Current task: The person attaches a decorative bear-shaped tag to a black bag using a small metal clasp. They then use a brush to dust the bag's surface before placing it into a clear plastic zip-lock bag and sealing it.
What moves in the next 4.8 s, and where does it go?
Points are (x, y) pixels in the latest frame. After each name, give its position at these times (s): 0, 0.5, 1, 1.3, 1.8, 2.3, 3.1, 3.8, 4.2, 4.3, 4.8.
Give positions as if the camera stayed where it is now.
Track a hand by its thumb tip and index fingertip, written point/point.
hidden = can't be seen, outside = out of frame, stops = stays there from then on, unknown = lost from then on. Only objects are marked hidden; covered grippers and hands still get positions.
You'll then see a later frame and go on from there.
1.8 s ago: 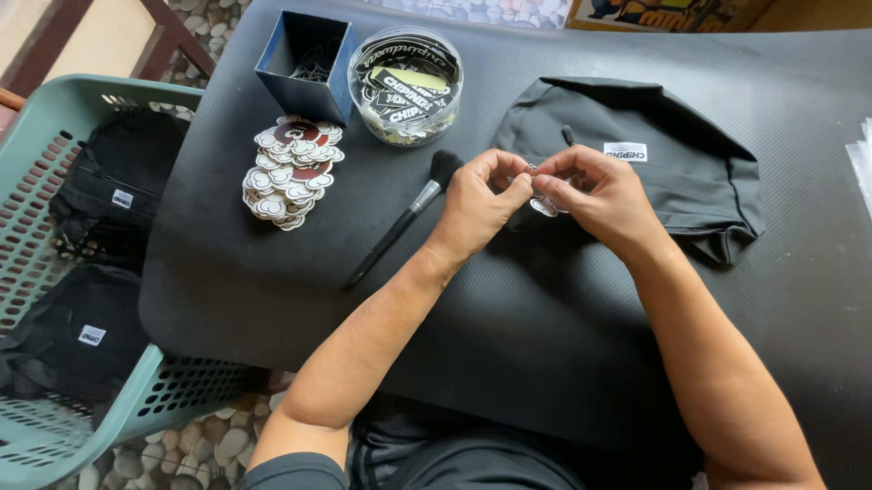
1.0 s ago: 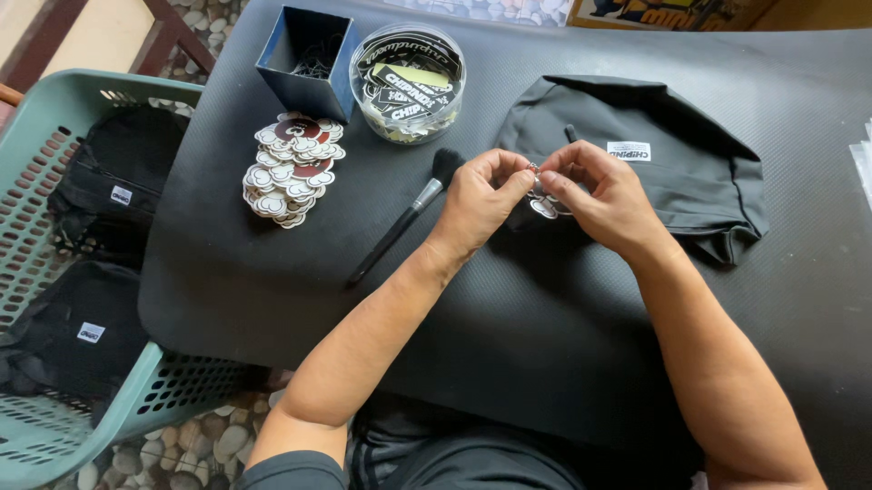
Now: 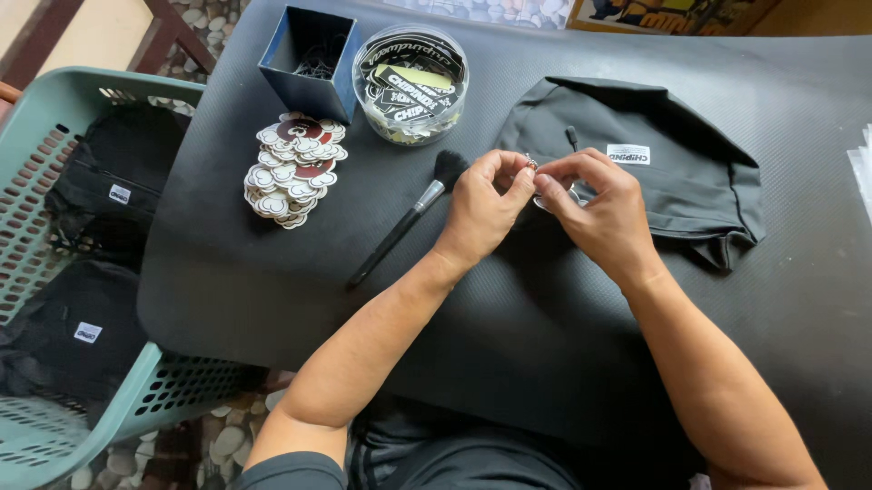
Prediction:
left hand: (533, 172)/(533, 171) (534, 174)/(535, 170) (540, 172)/(537, 165) (545, 168)/(539, 163) (543, 168)/(539, 160) (538, 168)/(536, 164) (543, 169)/(540, 163) (540, 166)/(541, 163) (536, 166)/(538, 160) (538, 168)/(539, 160) (549, 184)/(543, 174)
right hand: (538, 178)/(540, 176) (541, 174)/(543, 170) (547, 164)/(549, 161) (543, 162)/(546, 162) (546, 162)/(547, 162) (539, 166)/(543, 162) (547, 164)/(548, 159) (547, 164)/(548, 167) (548, 166)/(548, 160) (546, 165)/(548, 162) (558, 166)/(555, 165)

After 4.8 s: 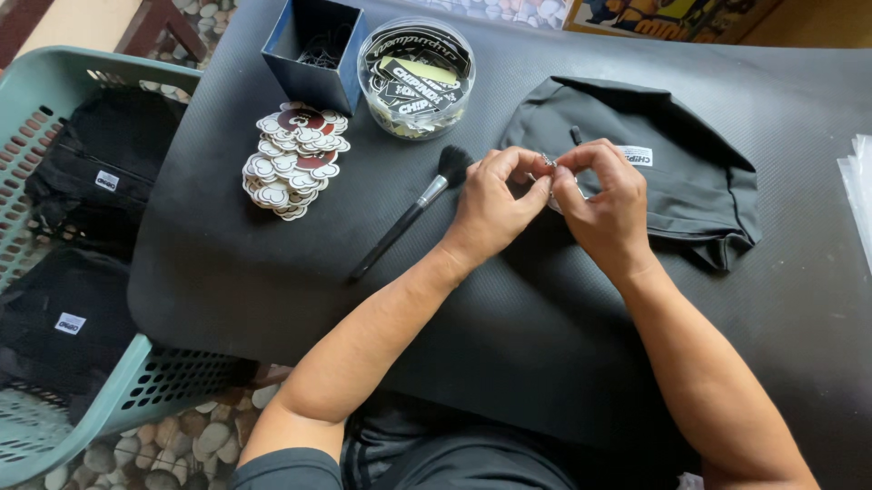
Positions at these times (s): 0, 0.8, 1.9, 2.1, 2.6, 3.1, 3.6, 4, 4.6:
bear-shaped tag with metal clasp: (559, 193) (557, 198) (563, 199) (562, 199) (556, 201) (556, 198) (550, 203) (551, 188) (560, 174)
left hand: (554, 182)/(549, 171) (558, 177)/(547, 170) (559, 176)/(551, 167) (558, 175)/(548, 169) (556, 171)/(551, 163) (555, 162)/(549, 156) (549, 163)/(545, 161) (553, 164)/(542, 163) (528, 155)/(521, 144)
right hand: (564, 164)/(562, 163) (563, 165)/(561, 165) (565, 164)/(560, 164) (563, 165)/(560, 167) (562, 163)/(557, 161) (567, 161)/(563, 154) (554, 186)/(557, 169) (563, 190)/(569, 143) (616, 138)/(624, 114)

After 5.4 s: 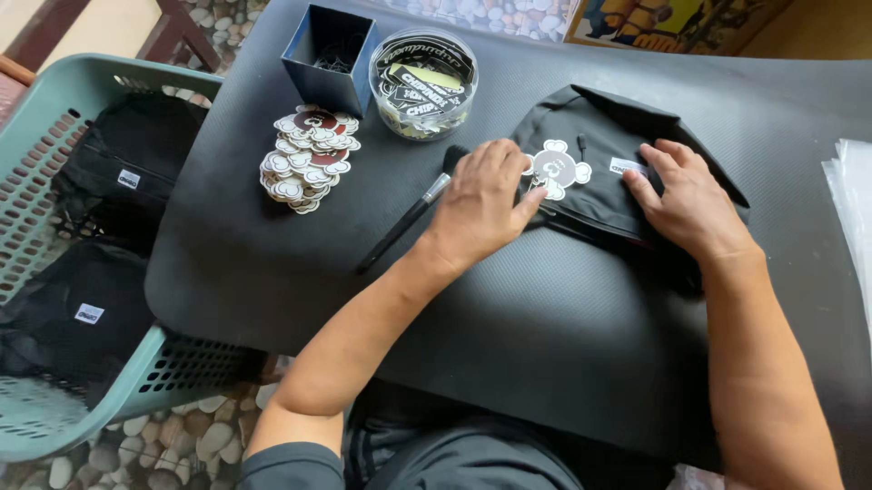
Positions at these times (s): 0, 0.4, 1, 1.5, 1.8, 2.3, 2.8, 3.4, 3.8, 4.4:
black makeup brush: (416, 210) (416, 210) (493, 211) (685, 127) (687, 115) (782, 150) (733, 132) (772, 190) (636, 156) (712, 139)
left hand: (544, 194)/(524, 172) (542, 224)/(528, 176) (508, 198)/(496, 199) (540, 115)/(519, 123) (532, 136)/(516, 131) (537, 141)/(519, 136) (536, 137)/(520, 138) (536, 136)/(519, 137) (526, 112)/(508, 133) (535, 138)/(519, 137)
right hand: (628, 175)/(645, 151) (633, 175)/(646, 146) (486, 262)/(482, 220) (694, 114)/(695, 117) (674, 111)/(677, 107) (766, 140)/(782, 150) (731, 116)/(752, 133) (787, 164)/(790, 176) (654, 150)/(644, 141) (736, 110)/(738, 117)

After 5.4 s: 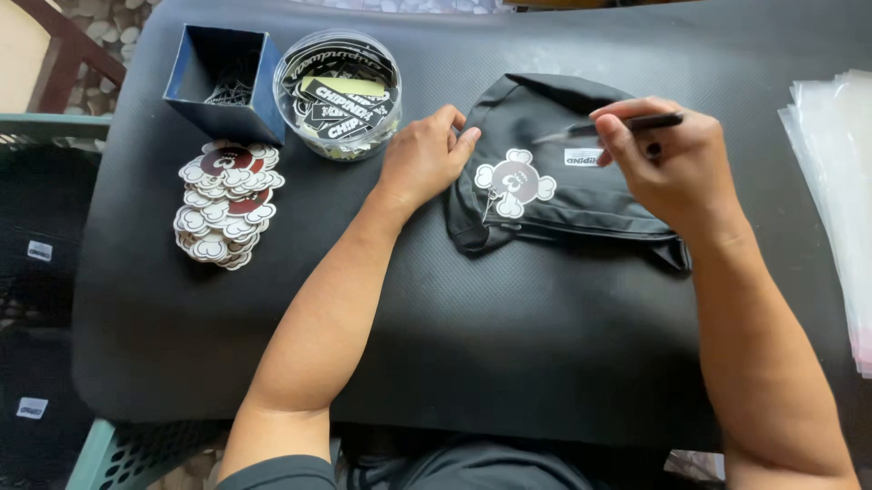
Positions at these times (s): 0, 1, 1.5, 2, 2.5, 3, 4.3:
black zippered bag with white label: (579, 166) (579, 166) (579, 166) (579, 166) (583, 170) (650, 121) (571, 185)
bear-shaped tag with metal clasp: (515, 182) (515, 182) (515, 182) (515, 182) (531, 204) hidden hidden
black makeup brush: (599, 128) (613, 181) (565, 148) (667, 195) (756, 236) (793, 190) (682, 112)
left hand: (475, 135)/(458, 135) (470, 125)/(458, 136) (469, 118)/(458, 131) (504, 153)/(481, 121) (546, 255)/(525, 200) (527, 186)/(542, 164) (513, 183)/(519, 169)
right hand: (619, 105)/(615, 104) (637, 151)/(636, 155) (583, 130)/(584, 127) (865, 152)/(838, 168) (712, 194)/(739, 210) (848, 78)/(856, 95) (679, 100)/(661, 107)

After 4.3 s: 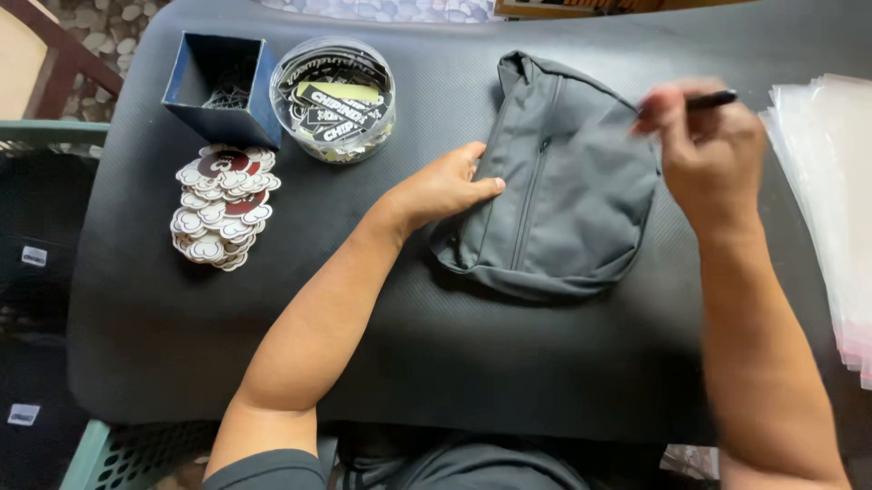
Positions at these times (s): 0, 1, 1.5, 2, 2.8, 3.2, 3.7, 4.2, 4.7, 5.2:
black zippered bag with white label: (559, 184) (553, 182) (553, 182) (555, 179) (608, 172) (593, 201) stops
bear-shaped tag with metal clasp: hidden hidden hidden hidden (494, 244) (482, 263) (482, 263) (476, 261) (526, 232) (527, 229)
black makeup brush: (661, 110) (751, 145) (613, 172) (728, 104) (812, 110) (764, 117) (633, 190) (700, 165) (692, 159) (629, 186)
left hand: (503, 183)/(508, 170) (499, 177)/(508, 171) (494, 169)/(496, 178) (493, 159)/(506, 159) (614, 210)/(629, 182) (572, 254)/(551, 236) (477, 175)/(466, 167) (462, 243)/(445, 228) (547, 206)/(555, 186) (483, 165)/(476, 156)
right hand: (657, 98)/(641, 106) (730, 157)/(713, 175) (643, 156)/(628, 161) (741, 100)/(733, 100) (850, 121)/(830, 108) (790, 126)/(777, 123) (647, 166)/(640, 172) (730, 141)/(704, 162) (732, 129)/(704, 154) (648, 170)/(634, 170)

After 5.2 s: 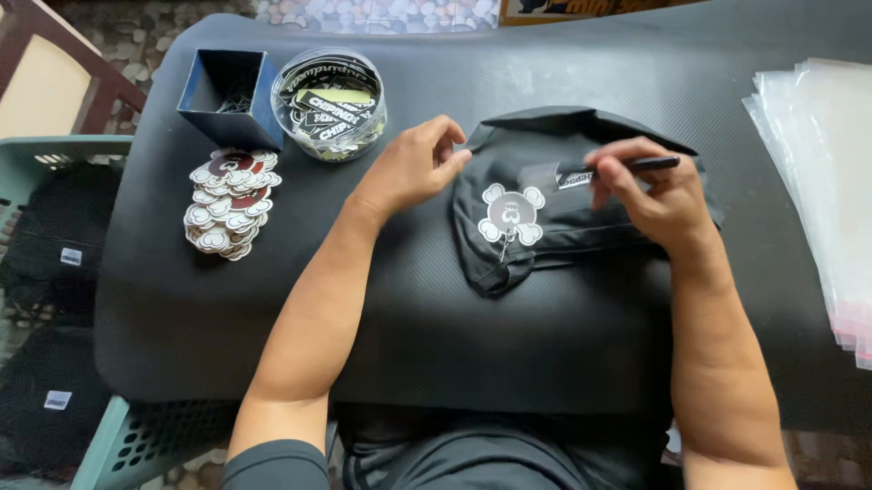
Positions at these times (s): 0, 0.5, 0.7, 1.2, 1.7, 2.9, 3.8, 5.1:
black zippered bag with white label: (583, 188) (583, 188) (583, 188) (583, 188) (583, 188) (575, 191) (570, 245) (580, 249)
bear-shaped tag with metal clasp: (511, 214) (511, 214) (511, 214) (511, 214) (511, 214) (511, 214) (529, 176) (540, 176)
black makeup brush: (602, 170) (691, 166) (562, 171) (550, 177) (433, 131) (360, 186) (352, 205) (352, 205)
left hand: (467, 157)/(460, 149) (471, 172)/(462, 153) (469, 152)/(458, 143) (516, 178)/(518, 134) (437, 143)/(423, 133) (424, 220)/(396, 205) (488, 153)/(510, 137) (508, 157)/(512, 146)
right hand: (617, 154)/(607, 155) (702, 128)/(696, 159) (588, 161)/(583, 155) (565, 186)/(554, 168) (646, 130)/(658, 107) (663, 168)/(667, 144) (851, 294)/(845, 264) outside

